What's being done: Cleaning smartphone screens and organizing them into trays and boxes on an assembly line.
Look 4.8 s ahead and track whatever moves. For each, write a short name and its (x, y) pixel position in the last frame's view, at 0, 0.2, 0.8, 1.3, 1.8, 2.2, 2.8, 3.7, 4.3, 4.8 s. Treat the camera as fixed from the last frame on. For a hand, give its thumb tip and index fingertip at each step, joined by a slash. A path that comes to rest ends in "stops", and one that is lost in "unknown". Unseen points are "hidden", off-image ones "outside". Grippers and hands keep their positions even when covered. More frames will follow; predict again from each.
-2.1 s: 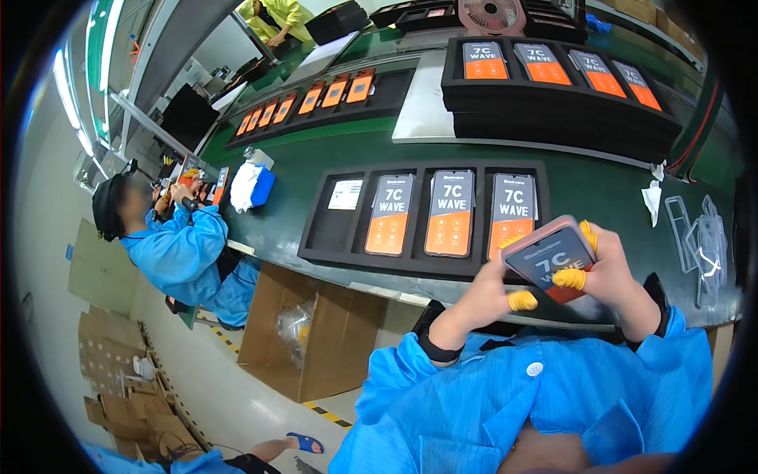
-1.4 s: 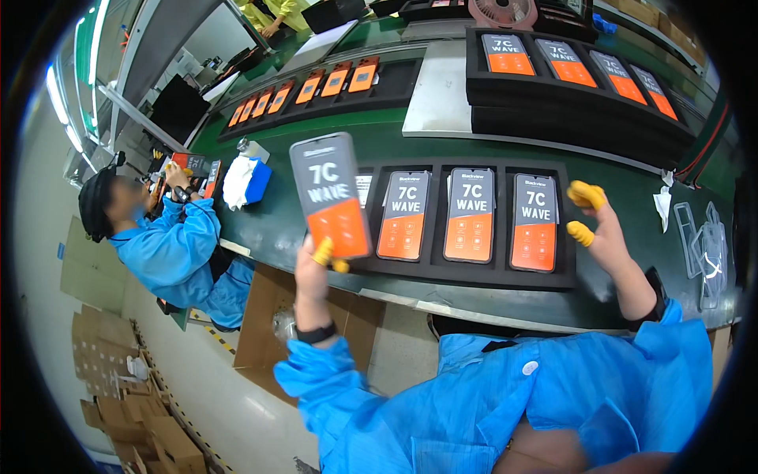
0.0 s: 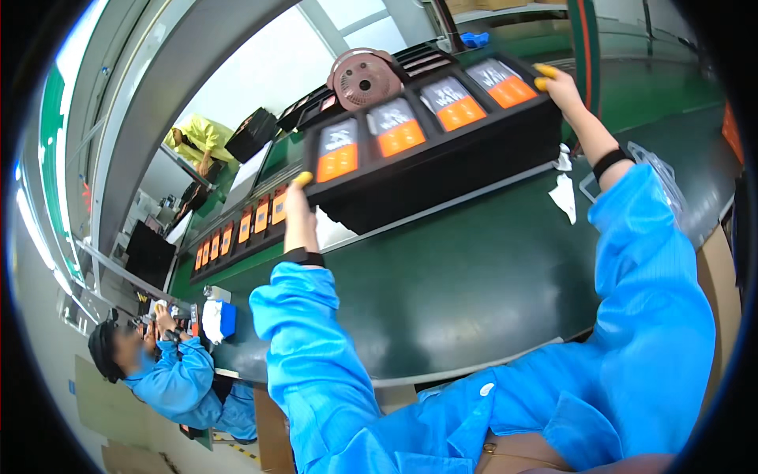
black foam tray of three phones: (270, 219) (270, 219) (283, 214) (281, 218) (300, 290) (341, 309) (389, 300) (373, 302) stops
orange smartphone with 7C WAVE screen film: (280, 206) (280, 206) (284, 205) (280, 207) (296, 261) (332, 288) (369, 276) (368, 281) (508, 274) (524, 286)
orange smartphone with 7C WAVE screen film: (262, 216) (262, 216) (266, 214) (267, 216) (280, 252) (303, 280) (332, 285) (325, 289) stops
orange smartphone with 7C WAVE screen film: (245, 225) (245, 225) (251, 223) (254, 224) (266, 246) (276, 278) (298, 297) (292, 301) stops
clear phone case: (603, 206) (603, 206) (603, 206) (603, 206) (603, 206) (603, 206) (599, 196) (525, 316) (536, 295) (536, 295)
left hand: (294, 178)/(300, 175) (301, 180)/(310, 180) (309, 221)/(306, 217) (276, 226)/(276, 224) (291, 323)/(293, 325) (387, 355)/(381, 361) (446, 301)/(436, 299) (367, 291)/(366, 287) (513, 316)/(500, 291) (510, 334)/(501, 289)
right hand: (537, 80)/(532, 66) (535, 71)/(533, 53) (423, 265)/(412, 254) (423, 265)/(413, 254) (433, 260)/(427, 254) (458, 277)/(447, 260) (602, 208)/(601, 195) (537, 327)/(536, 321) (526, 269)/(521, 252) (542, 256)/(527, 257)

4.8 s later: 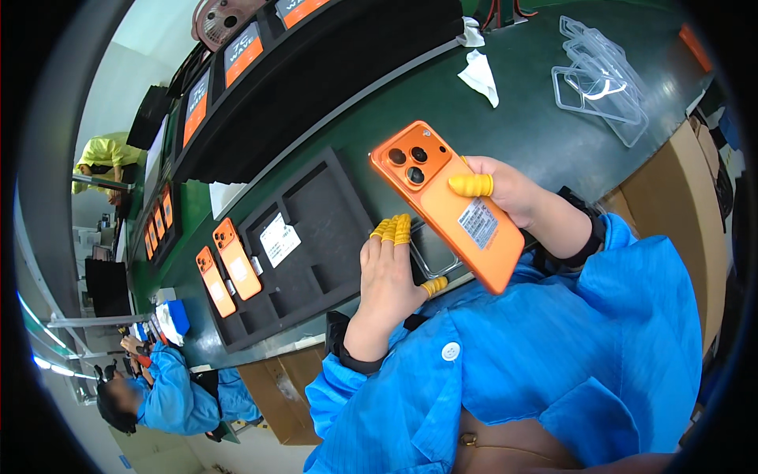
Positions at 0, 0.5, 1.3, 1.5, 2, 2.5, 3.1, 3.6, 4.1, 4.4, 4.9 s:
orange smartphone with 7C WAVE screen film: (448, 205) (448, 181) (437, 239) (421, 231) (408, 231) (412, 229) (415, 237) (342, 254) (266, 276) (278, 261) (278, 261)
clear phone case: (436, 252) (436, 252) (434, 246) (422, 236) (407, 236) (411, 231) (414, 239) (339, 257) (265, 277) (278, 261) (278, 261)
left hand: (435, 280)/(406, 227) (434, 275)/(407, 222) (437, 290)/(385, 229) (446, 302)/(379, 231) (418, 263)/(371, 232) (393, 258)/(371, 239) (382, 252)/(368, 238) (387, 292)/(379, 282) (267, 302)/(275, 300) (261, 288)/(246, 289) (234, 278)/(224, 283)
right hand: (450, 181)/(429, 182) (456, 180)/(444, 171) (463, 269)/(436, 185) (438, 262)/(433, 173) (424, 257)/(432, 172) (422, 248)/(420, 181) (430, 237)/(436, 203) (347, 298)/(347, 259) (379, 250)/(374, 220) (403, 226)/(399, 193) (592, 108)/(590, 90)

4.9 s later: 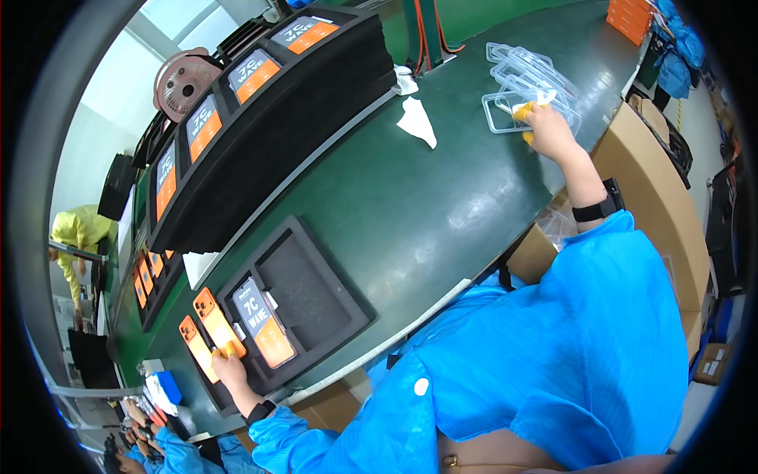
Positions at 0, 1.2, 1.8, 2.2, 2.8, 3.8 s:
orange smartphone with 7C WAVE screen film: (219, 322) (350, 292) (362, 282) (414, 274) (378, 271) (370, 278)
clear phone case: (521, 114) (420, 249) (420, 249) (420, 249) (367, 282) (364, 280)
left hand: (224, 344)/(215, 350) (341, 338)/(345, 318) (365, 332)/(357, 301) (388, 309)/(347, 254) (381, 335)/(318, 281) (351, 298)/(336, 290)
right hand: (529, 127)/(525, 110) (375, 298)/(359, 294) (385, 276)/(368, 273) (447, 268)/(427, 253) (405, 292)/(383, 219) (392, 296)/(386, 240)

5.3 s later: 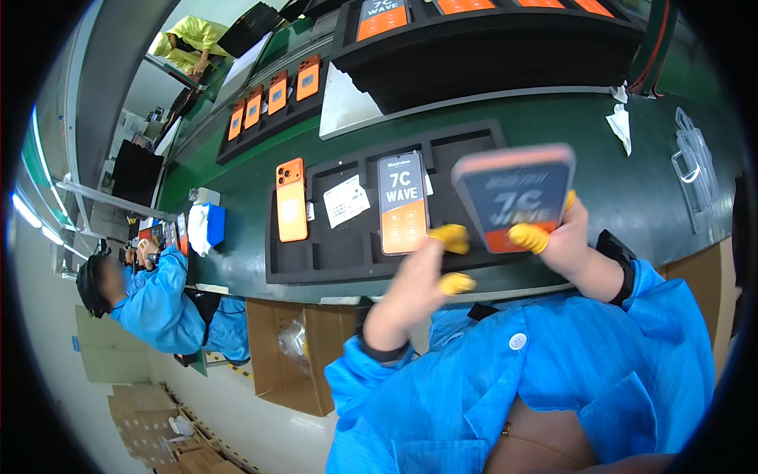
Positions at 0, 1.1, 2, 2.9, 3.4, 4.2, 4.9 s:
orange smartphone with 7C WAVE screen film: (515, 196) (332, 187) (340, 209) stops
orange smartphone with 7C WAVE screen film: (291, 199) (291, 199) (302, 184) (290, 198) (285, 201) (570, 208) (588, 229)
clear phone case: (515, 196) (336, 186) (340, 209) stops
clear phone case: hidden hidden (689, 150) (635, 175) (580, 224) (665, 216) (665, 216)
left hand: (466, 269)/(452, 235) (337, 198)/(338, 191) (338, 214)/(326, 213) (296, 221)/(283, 224) (292, 208)/(286, 203) (634, 243)/(619, 215) (584, 250)/(582, 181)
right hand: (519, 232)/(525, 191) (677, 120)/(691, 109) (689, 131)/(699, 138) (640, 177)/(642, 150) (581, 222)/(579, 206) (641, 206)/(621, 193) (643, 235)/(646, 218)

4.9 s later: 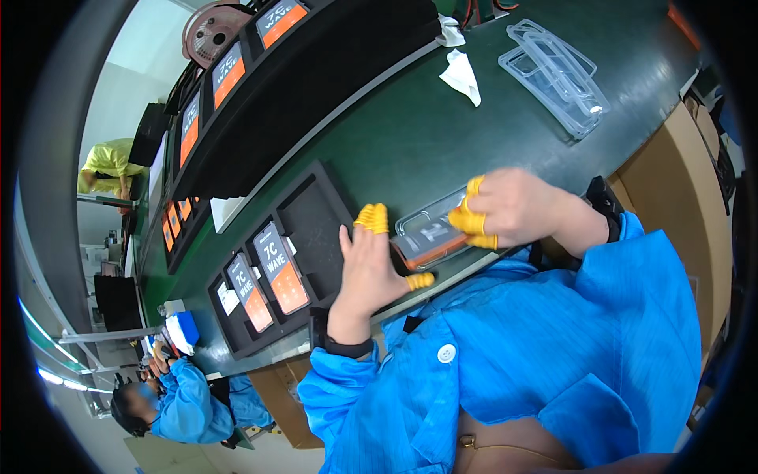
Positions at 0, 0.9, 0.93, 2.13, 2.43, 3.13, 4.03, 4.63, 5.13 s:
black foam tray of three phones: (284, 261) (284, 261) (284, 261) (284, 261) (284, 261) (284, 261) (261, 210) (253, 43) (240, 65)
orange smartphone with 7C WAVE screen film: (281, 267) (281, 267) (281, 267) (281, 267) (281, 267) (281, 267) (234, 226) (263, 15) (253, 29)
orange smartphone with 7C WAVE screen film: (250, 293) (250, 293) (250, 293) (250, 293) (250, 293) (250, 293) (199, 287) (215, 74) (215, 73)
orange smartphone with 7C WAVE screen film: (434, 241) (397, 252) (394, 253) (361, 238) (321, 257) (214, 330) (156, 346) (171, 134) (178, 132)
clear phone case: (281, 267) (281, 267) (281, 267) (281, 267) (281, 267) (281, 267) (235, 226) (266, 14) (262, 22)
clear phone case: (250, 293) (250, 293) (250, 293) (250, 293) (250, 293) (250, 293) (200, 287) (215, 74) (215, 78)
clear phone case: (434, 220) (390, 253) (388, 254) (356, 242) (314, 262) (212, 331) (154, 348) (171, 135) (180, 132)
left hand: (422, 274)/(381, 212) (386, 281)/(361, 263) (384, 280)/(360, 264) (374, 291)/(364, 282) (331, 308)/(322, 302) (216, 351)/(217, 343) (181, 378)/(180, 369) (143, 185)/(146, 185) (195, 214)/(187, 211)
right hand: (477, 238)/(468, 220) (414, 274)/(399, 200) (414, 276)/(398, 204) (351, 263)/(351, 233) (293, 293)/(295, 265) (332, 256)/(327, 230) (346, 166)/(328, 77) outside (325, 217)/(306, 202)

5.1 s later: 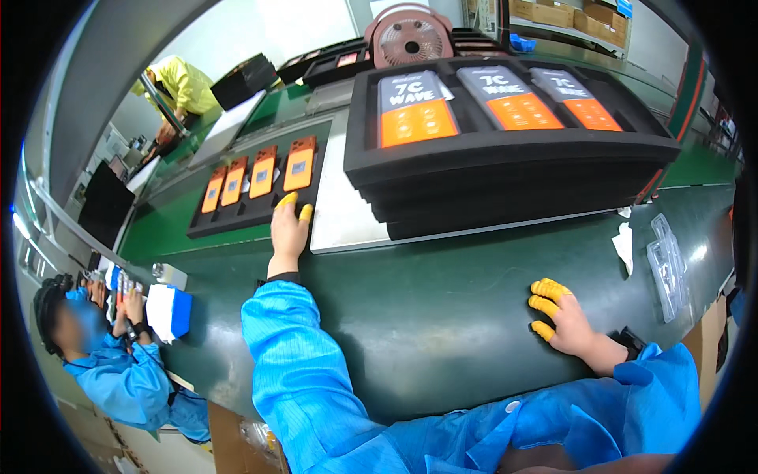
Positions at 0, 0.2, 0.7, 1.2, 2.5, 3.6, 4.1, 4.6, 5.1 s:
black foam tray of four orange phones: (255, 184) (263, 181) (256, 209) (374, 387) (611, 379) stops
orange smartphone with 7C WAVE screen film: (300, 164) (302, 162) (281, 191) (398, 364) (492, 312) (614, 364) (630, 349) (611, 350) (619, 358)
clear phone case: hidden hidden hidden hidden (690, 254) (665, 344) (665, 344) (628, 357) (649, 362)
left hand: (306, 207)/(294, 195) (319, 197)/(308, 189) (273, 235)/(259, 229) (389, 472)/(360, 464) (517, 349)/(495, 344) (636, 391)/(630, 363) (595, 384)/(597, 335) (622, 382)/(624, 342) (644, 384)/(628, 358)
right hand: (537, 326)/(533, 304) (517, 316)/(515, 298) (529, 314)/(527, 305) (549, 322)/(546, 313) (692, 280)/(695, 272) (648, 369)/(632, 362) (651, 354)/(660, 336) (628, 377)/(635, 318) (627, 380)/(662, 324)

